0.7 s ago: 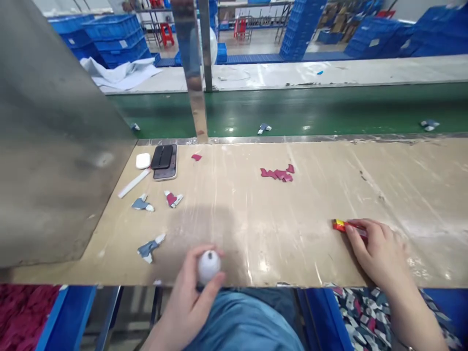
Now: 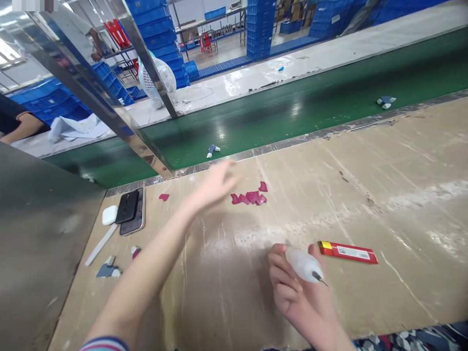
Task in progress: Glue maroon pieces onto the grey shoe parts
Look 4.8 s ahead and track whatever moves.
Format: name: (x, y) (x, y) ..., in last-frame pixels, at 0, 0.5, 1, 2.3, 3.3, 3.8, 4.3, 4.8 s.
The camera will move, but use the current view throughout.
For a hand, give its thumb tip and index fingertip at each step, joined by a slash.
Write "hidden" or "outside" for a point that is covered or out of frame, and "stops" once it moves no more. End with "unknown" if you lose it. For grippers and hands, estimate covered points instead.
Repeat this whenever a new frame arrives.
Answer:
translucent glue bottle: (304, 265) (304, 270) (281, 268) hidden hidden hidden (293, 282) (322, 241)
grey and white shoe part: (213, 150) (207, 180) (195, 299) (183, 293) (184, 292) (183, 293) (184, 293) (194, 290)
left hand: (246, 181)/(242, 171) (211, 184)/(208, 181) (215, 307)/(200, 318) (217, 301)/(207, 256) (214, 303)/(207, 256) (217, 300)/(207, 256) (217, 301)/(208, 257) (212, 297)/(207, 258)
right hand: (307, 245)/(285, 256) (314, 257)/(289, 256) (254, 275)/(251, 265) unknown

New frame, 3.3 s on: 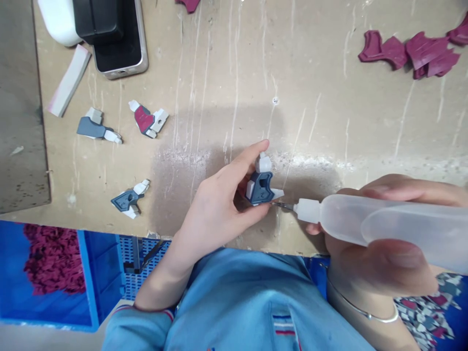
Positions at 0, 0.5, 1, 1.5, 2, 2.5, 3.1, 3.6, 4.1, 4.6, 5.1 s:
translucent glue bottle: hidden hidden (403, 207) outside outside stops
maroon plastic piece: (371, 47) (371, 47) (371, 47) (371, 47) (363, 37) (317, 100) (270, 189) (266, 187) (264, 186) (259, 188) (248, 195)
left hand: (261, 203)/(269, 144) (271, 202)/(270, 145) (269, 202)/(269, 146) (260, 196)/(260, 149) (256, 195)/(253, 149) (262, 199)/(260, 147) (261, 197)/(260, 145) (261, 196)/(264, 145) (258, 198)/(265, 148) (256, 200)/(261, 146) (266, 208)/(263, 149)

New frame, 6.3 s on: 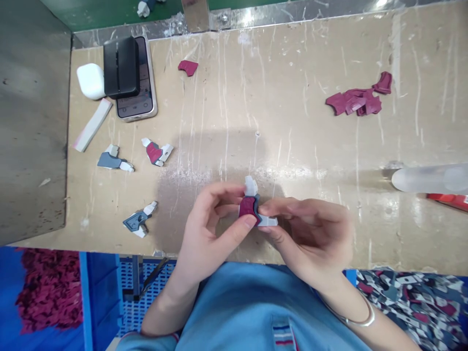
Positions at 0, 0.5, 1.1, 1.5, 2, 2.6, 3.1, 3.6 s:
grey and white shoe part: (253, 207) (256, 211) (273, 211) (271, 213) (279, 207) (282, 227) (307, 254) (466, 244)
maroon plastic piece: (247, 207) (250, 213) (263, 224) (260, 225) (275, 217) (283, 223) (303, 243) outside
left hand: (255, 215)/(241, 190) (268, 222)/(264, 200) (270, 225)/(251, 205) (268, 223)/(232, 215) (280, 223)/(251, 204) (290, 263)/(270, 200) (287, 256)/(306, 251) (232, 201)/(239, 174)
right hand: (265, 221)/(285, 215) (262, 228)/(290, 228) (260, 221)/(263, 207) (260, 219)/(262, 208) (275, 210)/(272, 200) (282, 212)/(289, 216) (305, 264)/(301, 241) (457, 246)/outside

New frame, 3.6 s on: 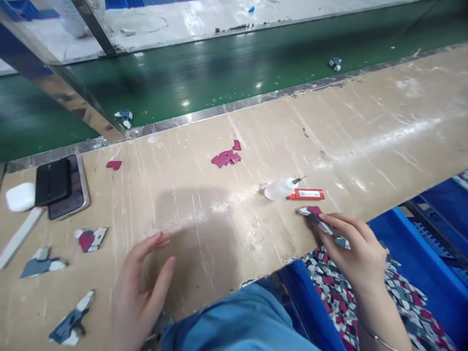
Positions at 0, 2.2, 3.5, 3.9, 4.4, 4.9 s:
translucent glue bottle: (280, 188) (280, 188) (280, 188) (280, 188) (273, 176) (293, 168)
grey and white shoe part: (319, 222) (319, 203) stops
grey and white shoe part: (335, 64) (335, 64) (257, 305) (207, 308) (181, 265) (182, 268)
maroon plastic piece: (314, 211) (327, 199) (327, 199) (327, 199) (327, 199) hidden
small pile of maroon pieces: (227, 157) (224, 195) (219, 198) stops
left hand: (167, 257)/(162, 235) (229, 209)/(234, 203) (256, 329)/(249, 263) (226, 327)/(232, 276) (201, 271)/(185, 237) (200, 271)/(187, 238)
right hand: (317, 226)/(314, 217) (356, 231)/(331, 248) (241, 297)/(242, 277) (213, 302)/(200, 270) (279, 187)/(263, 195) (285, 179)/(275, 167)

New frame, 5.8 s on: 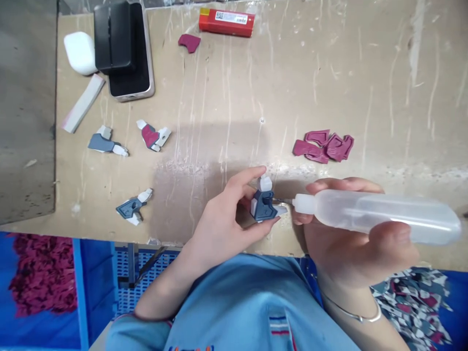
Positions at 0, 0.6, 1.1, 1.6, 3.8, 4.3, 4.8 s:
translucent glue bottle: (380, 214) (377, 222) (378, 224) (375, 233) (390, 263) hidden hidden
left hand: (274, 219)/(270, 171) (267, 217)/(270, 173) stops
right hand: (404, 220)/(338, 188) (406, 234)/(344, 191) (411, 247)/(358, 197) (414, 257)/(357, 201) (416, 280)/(349, 224) unknown

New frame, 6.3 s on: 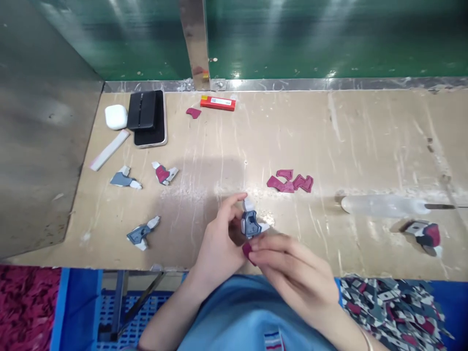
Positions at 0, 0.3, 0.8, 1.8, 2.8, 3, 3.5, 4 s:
grey and white shoe part: (251, 222) (249, 219) (248, 221) (246, 229) (254, 226) (256, 229) (260, 229) (257, 233)
maroon plastic piece: (248, 251) (246, 250) (252, 222) (241, 231) (251, 235) (252, 237) stops
left hand: (261, 233)/(246, 196) (261, 232)/(245, 195) (253, 236)/(250, 200) (261, 244)/(240, 206) (259, 239)/(232, 181) (258, 241)/(250, 195) (257, 237)/(240, 199) (254, 235)/(222, 219)
right hand: (266, 254)/(252, 257) (266, 258)/(251, 249) (261, 233)/(250, 236) (252, 243)/(271, 233) (255, 232)/(253, 222) (255, 232)/(254, 227) (255, 229)/(258, 224) (250, 236)/(254, 229)

